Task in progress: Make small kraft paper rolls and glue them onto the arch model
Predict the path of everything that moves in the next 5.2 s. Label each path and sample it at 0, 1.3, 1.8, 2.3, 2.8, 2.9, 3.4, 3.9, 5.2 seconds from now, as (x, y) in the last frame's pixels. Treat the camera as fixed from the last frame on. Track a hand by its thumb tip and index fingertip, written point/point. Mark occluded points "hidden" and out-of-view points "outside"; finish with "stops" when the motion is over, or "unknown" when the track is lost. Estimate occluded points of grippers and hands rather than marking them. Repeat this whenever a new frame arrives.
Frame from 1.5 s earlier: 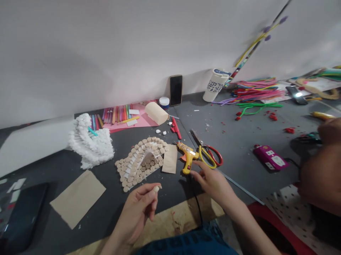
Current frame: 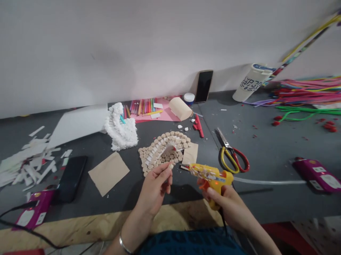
yellow hot glue gun: (212, 178) (211, 185) (222, 172) (217, 167) (219, 169) stops
small kraft paper roll: (171, 166) (173, 167) (172, 165) (174, 168) (173, 172) (173, 177) hidden hidden hidden
left hand: (173, 167)/(173, 164) (176, 168)/(176, 163) (174, 165)/(174, 162) (177, 170)/(175, 164) (174, 174)/(175, 169) (173, 179)/(175, 176) (164, 189)/(165, 192) (163, 187)/(162, 194) (163, 186)/(164, 192)
right hand: (206, 188)/(200, 183) (193, 192)/(193, 180) (211, 175)/(203, 177) (218, 170)/(212, 168) (220, 185)/(219, 173) (213, 183)/(210, 172) (194, 188)/(188, 182) (197, 186)/(191, 181) (199, 187)/(192, 182)

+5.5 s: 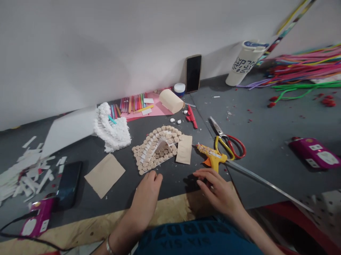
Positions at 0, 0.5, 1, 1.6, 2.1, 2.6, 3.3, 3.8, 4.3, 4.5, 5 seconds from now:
yellow hot glue gun: (214, 157) (214, 157) (214, 157) (214, 157) (214, 158) (221, 160) (214, 171) (200, 180) (196, 183) stops
left hand: (157, 182)/(160, 188) (156, 184)/(161, 188) (157, 183)/(159, 187) (159, 177)/(158, 175) (158, 174)/(160, 170) (157, 177)/(158, 176) (159, 174)/(160, 173) (159, 170)/(159, 170) stops
right hand: (201, 180)/(194, 176) (209, 174)/(203, 173) (210, 177)/(203, 174) (214, 176)/(208, 174) (210, 172)/(216, 169) (218, 175)/(219, 170) (204, 181)/(201, 174) (187, 189)/(189, 185) (183, 188)/(193, 191) stops

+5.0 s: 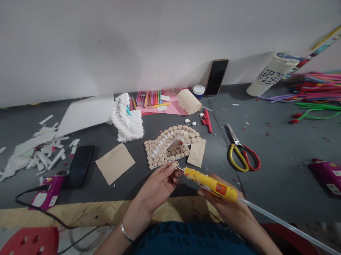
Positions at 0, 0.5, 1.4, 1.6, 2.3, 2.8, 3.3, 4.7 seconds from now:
yellow hot glue gun: (212, 184) (226, 176) (228, 167) (230, 167) (234, 165) stops
arch model covered in paper rolls: (170, 146) (170, 146) (170, 146) (170, 146) (172, 139) stops
left hand: (176, 166)/(175, 165) (173, 161)/(170, 159) (175, 149)/(176, 147) (176, 148)/(177, 146) (176, 144)/(178, 142) (177, 142)/(179, 140) (176, 142)/(178, 141) (187, 157)/(180, 148)
right hand: (199, 188)/(209, 194) (212, 180)/(208, 180) (232, 184)/(228, 172) (208, 159)/(203, 153) (186, 140)/(189, 135) stops

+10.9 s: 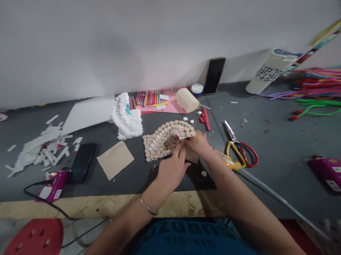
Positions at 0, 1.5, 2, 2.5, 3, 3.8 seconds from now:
small kraft paper sheet: (192, 156) (175, 168) (166, 188) (118, 190) (163, 208) (173, 173)
left hand: (187, 163)/(184, 152) (170, 180)/(164, 164) (166, 190)/(162, 192) (109, 192)/(111, 185) (156, 201)/(159, 203) (159, 175)/(164, 177)
right hand: (184, 138)/(184, 135) (179, 165)/(179, 169) (168, 198)/(165, 176) (214, 167)/(218, 178) (166, 207)/(169, 204) (187, 174)/(183, 176)

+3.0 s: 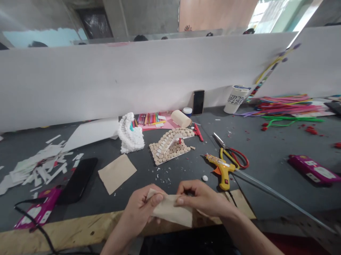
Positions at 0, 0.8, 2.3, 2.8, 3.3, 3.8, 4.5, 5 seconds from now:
small kraft paper sheet: (172, 209) (177, 180) (177, 184) (179, 184) (178, 183) (179, 183) stops
left hand: (165, 192)/(167, 201) (164, 181)/(169, 184) (165, 184)/(162, 183) (166, 181)/(166, 183) (167, 179)/(170, 183) (168, 178)/(169, 183) (168, 186)/(170, 188) (168, 186)/(167, 190)
right hand: (175, 203)/(177, 204) (191, 177)/(187, 181) (192, 179)/(193, 177) (193, 177)/(193, 179) (192, 178)/(190, 179) (190, 178)/(190, 179) (190, 180)/(191, 184) (191, 181)/(194, 182)

